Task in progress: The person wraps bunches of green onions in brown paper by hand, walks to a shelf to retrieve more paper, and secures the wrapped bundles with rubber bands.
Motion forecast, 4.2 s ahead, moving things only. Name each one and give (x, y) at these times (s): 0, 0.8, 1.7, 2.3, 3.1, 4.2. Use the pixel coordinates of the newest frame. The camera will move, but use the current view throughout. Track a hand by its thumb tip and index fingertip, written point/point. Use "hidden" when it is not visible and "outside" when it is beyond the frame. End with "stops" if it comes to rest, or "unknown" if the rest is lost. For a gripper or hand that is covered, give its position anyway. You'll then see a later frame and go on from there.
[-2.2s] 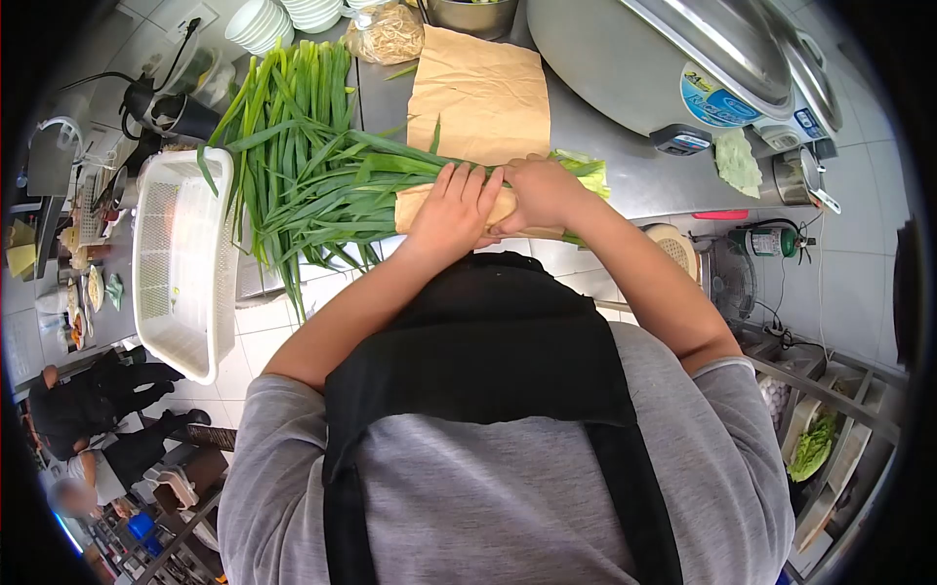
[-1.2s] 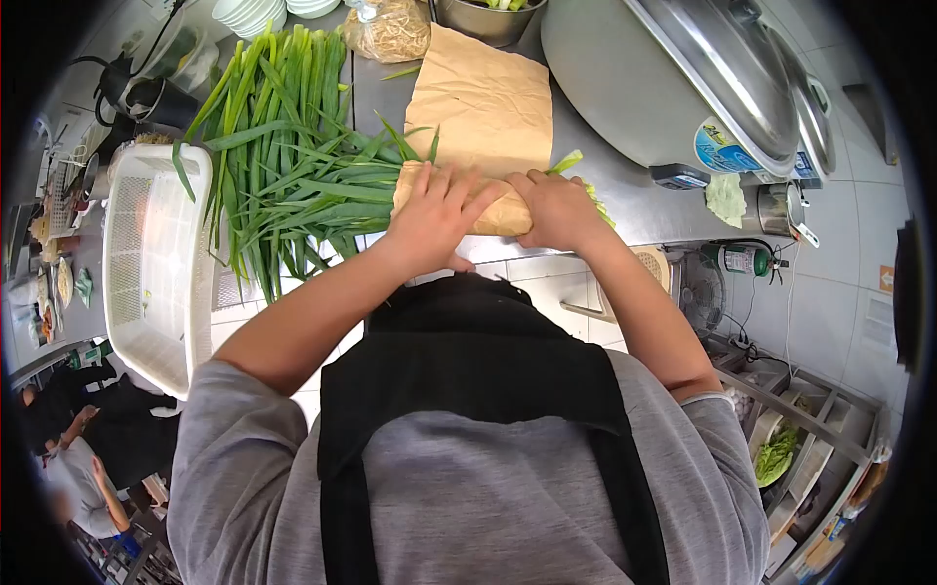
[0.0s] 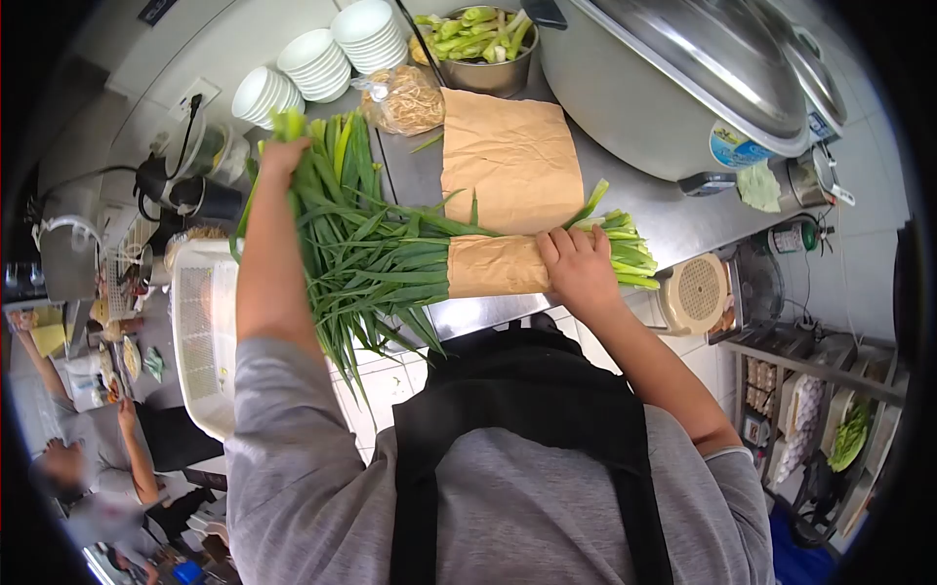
green onion bundle in brown paper: (505, 265) (512, 268) (540, 277) (530, 279) (523, 280) (505, 265)
handful of loose green onions: (300, 197) (147, 188) (491, 215) (525, 231) (533, 237) hidden
single long green onion: hidden (127, 102) (448, 149) stops
right hand: (555, 258)/(547, 231) (557, 261)/(550, 232) (558, 273)/(556, 247) (557, 273)/(555, 247) (546, 291)/(544, 251) (541, 292)/(550, 243)

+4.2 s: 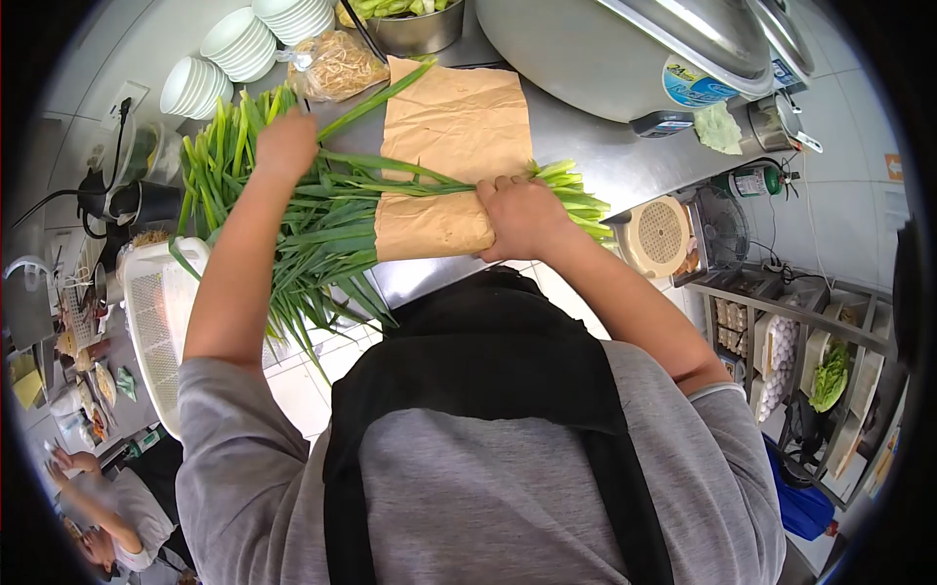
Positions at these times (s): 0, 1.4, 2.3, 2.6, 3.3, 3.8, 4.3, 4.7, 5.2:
green onion bundle in brown paper: (447, 224) (465, 236) (453, 201) (458, 206) (529, 210) (530, 265) (532, 271) (531, 262) (539, 263)
left hand: (304, 137)/(306, 127) (486, 180)/(488, 179) (433, 236)/(437, 176) (440, 188)/(429, 155) (454, 244)/(464, 244) (439, 344)/(448, 279) (392, 312)/(396, 272) (384, 260)/(403, 231) (479, 219)/(469, 220)
right hand: (488, 249)/(494, 195) (496, 252)/(489, 196) (485, 236)/(461, 164) (499, 231)/(478, 170) (577, 235)/(561, 176) (580, 265)/(544, 227) (583, 266)/(547, 231) (582, 265)/(548, 226) (580, 265)/(552, 233)

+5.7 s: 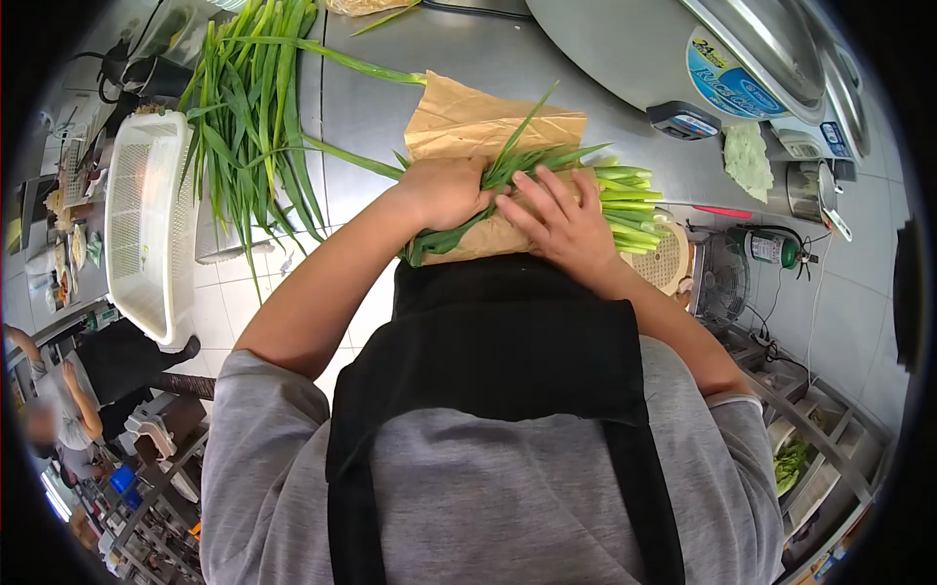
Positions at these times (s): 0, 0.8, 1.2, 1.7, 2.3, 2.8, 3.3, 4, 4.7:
green onion bundle in brown paper: (495, 219) (501, 213) (490, 208) (488, 201) (491, 201) (497, 204) (499, 200) stops
left hand: (503, 187)/(476, 167) (441, 130)/(447, 112) (380, 275)/(392, 270) (395, 164)/(401, 155) (407, 148)/(386, 148) (378, 148)/(383, 138) (454, 145)/(465, 158) (470, 153)/(471, 167) (402, 116)/(419, 116)
right hand: (529, 224)/(502, 196) (534, 232)/(504, 171) (533, 230)/(500, 164) (531, 226)/(501, 159) (529, 222)/(505, 164) (530, 216)/(508, 166) (529, 214)/(509, 168) (532, 202)/(498, 140) (532, 218)/(492, 160)

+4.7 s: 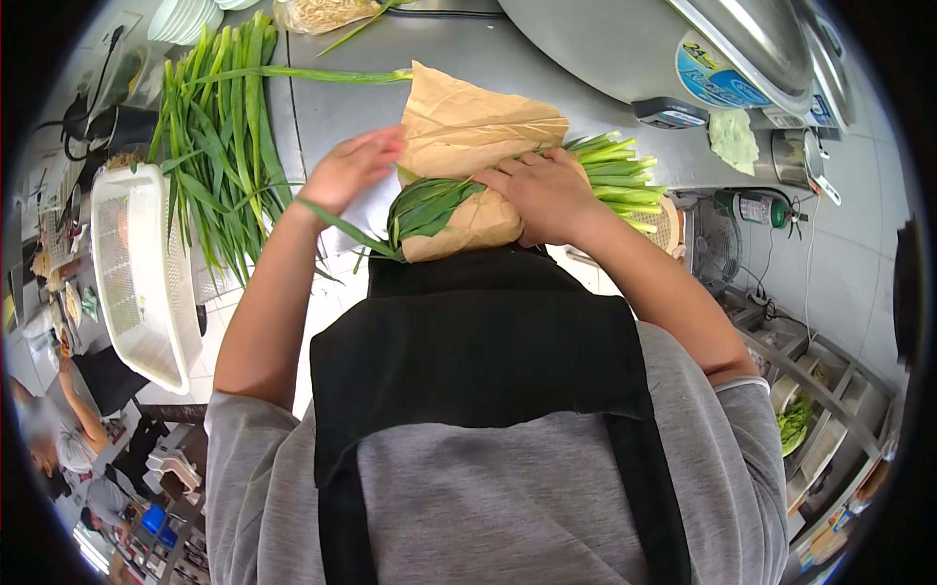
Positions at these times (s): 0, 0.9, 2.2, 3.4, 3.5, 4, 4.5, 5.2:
green onion bundle in brown paper: (490, 209) (493, 209) (484, 193) (487, 185) stops
left hand: (384, 140)/(401, 135) (393, 174)/(408, 177) (460, 149)/(473, 155) (453, 154)/(457, 152) (457, 152)/(458, 153) (359, 151)/(362, 131) (500, 221)/(480, 135) (470, 218)/(469, 151)
right hand: (527, 229)/(481, 175) (522, 232)/(482, 175) (525, 220)/(491, 171) (521, 215)/(484, 158) (524, 214)/(487, 160) (526, 208)/(483, 158) (518, 215)/(476, 157) (518, 213)/(495, 142)

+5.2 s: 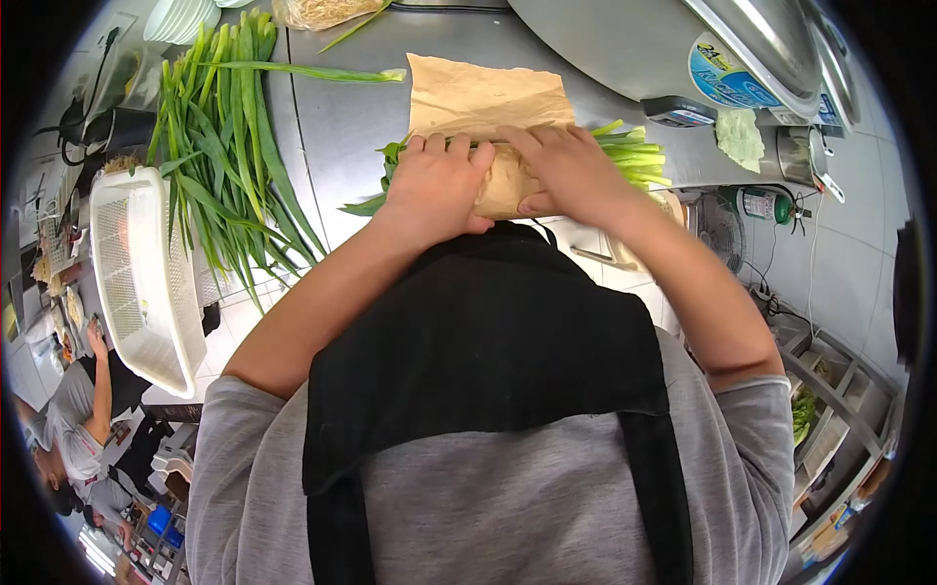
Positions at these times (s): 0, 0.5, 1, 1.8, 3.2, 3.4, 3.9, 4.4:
green onion bundle in brown paper: (498, 178) (498, 158) (491, 183) (482, 154) (488, 139) (468, 160) (211, 434) (196, 538)
left hand: (479, 218)/(479, 150) (484, 192)/(471, 126) (468, 234)/(489, 149) (452, 189)/(462, 122) (471, 173)/(463, 135) (443, 284)/(446, 256) (226, 509)/(155, 399) (214, 568)/(180, 523)
right hand: (529, 213)/(505, 141) (530, 175)/(507, 122) (525, 208)/(497, 144) (513, 178)/(488, 112) (508, 173)/(490, 112) (517, 189)/(488, 121) (272, 453)/(214, 378) (201, 541)/(212, 528)

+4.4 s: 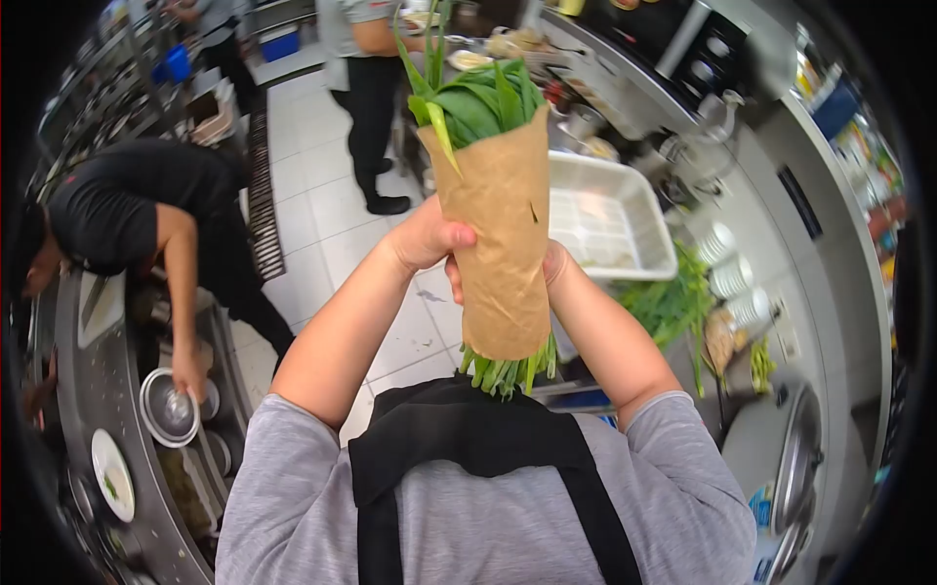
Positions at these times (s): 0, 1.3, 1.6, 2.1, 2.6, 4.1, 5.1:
green onion bundle in brown paper: (495, 227) (199, 104) (188, 103) (198, 97) (247, 55) (277, 60) (281, 66)
left hand: (457, 232)/(503, 204) (185, 91)/(184, 106) (174, 100)/(178, 108) (192, 91)/(190, 99) (252, 53)/(249, 52) (281, 59)/(277, 60) (281, 63)/(277, 67)
right hand: (521, 251)/(440, 244) (248, 76)/(246, 85) (283, 88)/(290, 93) (278, 107)/(280, 109) (308, 88)/(313, 90) (394, 53)/(393, 58) (428, 105)/(433, 108)

